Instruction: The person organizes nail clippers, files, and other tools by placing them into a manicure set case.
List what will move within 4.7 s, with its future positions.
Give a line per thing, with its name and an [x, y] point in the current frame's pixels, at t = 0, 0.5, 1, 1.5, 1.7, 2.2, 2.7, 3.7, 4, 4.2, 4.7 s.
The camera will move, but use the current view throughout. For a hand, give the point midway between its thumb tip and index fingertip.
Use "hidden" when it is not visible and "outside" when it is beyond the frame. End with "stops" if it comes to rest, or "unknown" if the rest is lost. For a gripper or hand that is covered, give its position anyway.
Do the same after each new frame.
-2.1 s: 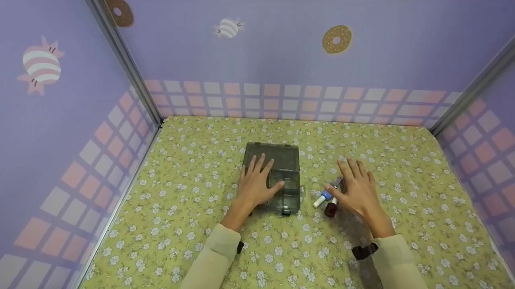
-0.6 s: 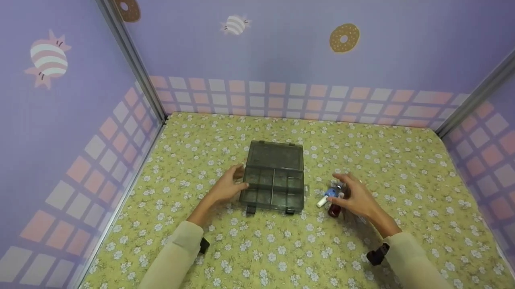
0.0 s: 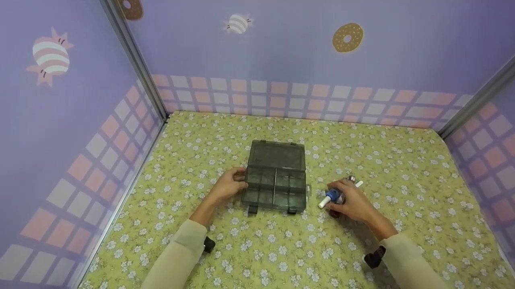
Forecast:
blue nail polish bottle with white cap: [329, 197] [328, 198] [326, 198] [327, 189] [323, 185] [305, 178] [284, 174] [267, 173] [264, 173] stops
right hand: [324, 192] [322, 193] [320, 194] [322, 186] [318, 183] [300, 176] [282, 170] [265, 171] stops

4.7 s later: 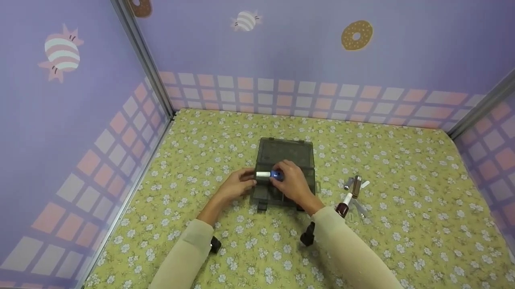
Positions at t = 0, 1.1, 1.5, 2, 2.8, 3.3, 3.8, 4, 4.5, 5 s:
dark red nail polish bottle with white cap: [344, 206] [344, 206] [344, 206] [344, 206] [344, 210] [344, 210] [342, 208] [341, 207] [341, 208] [338, 197]
right hand: [269, 172] [287, 182] [312, 185] [332, 192] [336, 203] [336, 207] [333, 205] [333, 205] [333, 205] [331, 196]

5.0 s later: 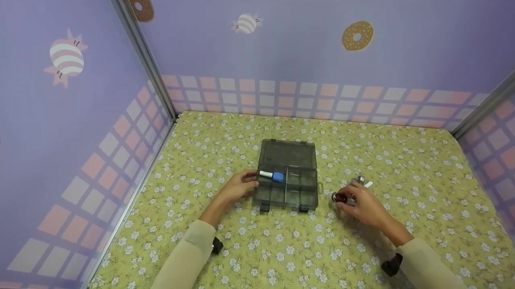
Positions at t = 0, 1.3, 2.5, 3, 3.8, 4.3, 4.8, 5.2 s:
dark red nail polish bottle with white cap: [340, 197] [296, 173] [270, 174] [268, 174] [269, 181] stops
right hand: [334, 197] [290, 171] [264, 172] [261, 172] [268, 172] [289, 174] [316, 177] [335, 177]

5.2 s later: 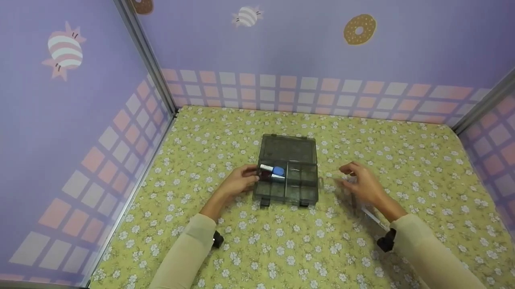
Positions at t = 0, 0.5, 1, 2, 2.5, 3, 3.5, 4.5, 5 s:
large metal nail clipper: [360, 180] [360, 179] [360, 178] [356, 177] [344, 172] [322, 169] [304, 168] [298, 172] [295, 176]
right hand: [335, 172] [352, 175] [356, 177] [355, 175] [343, 171] [319, 167] [302, 167] [295, 169] [295, 169]

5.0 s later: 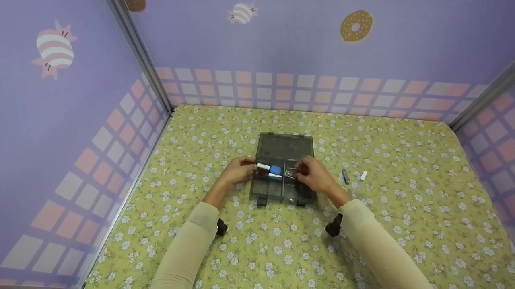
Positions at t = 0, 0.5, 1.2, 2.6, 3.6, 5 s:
small metal nail clipper: [346, 177] [346, 177] [346, 177] [345, 175] [343, 177] [306, 165]
right hand: [292, 168] [303, 164] [340, 161] [341, 173] [342, 175] [305, 163]

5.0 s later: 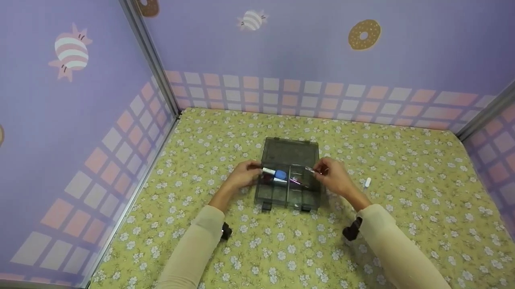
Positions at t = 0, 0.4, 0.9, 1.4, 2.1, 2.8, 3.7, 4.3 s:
small metal nail clipper: [311, 171] [303, 172] [300, 175] [305, 179] stops
right hand: [311, 168] [302, 169] [302, 168] [318, 162] [351, 166] [363, 174] [365, 184] [365, 188]

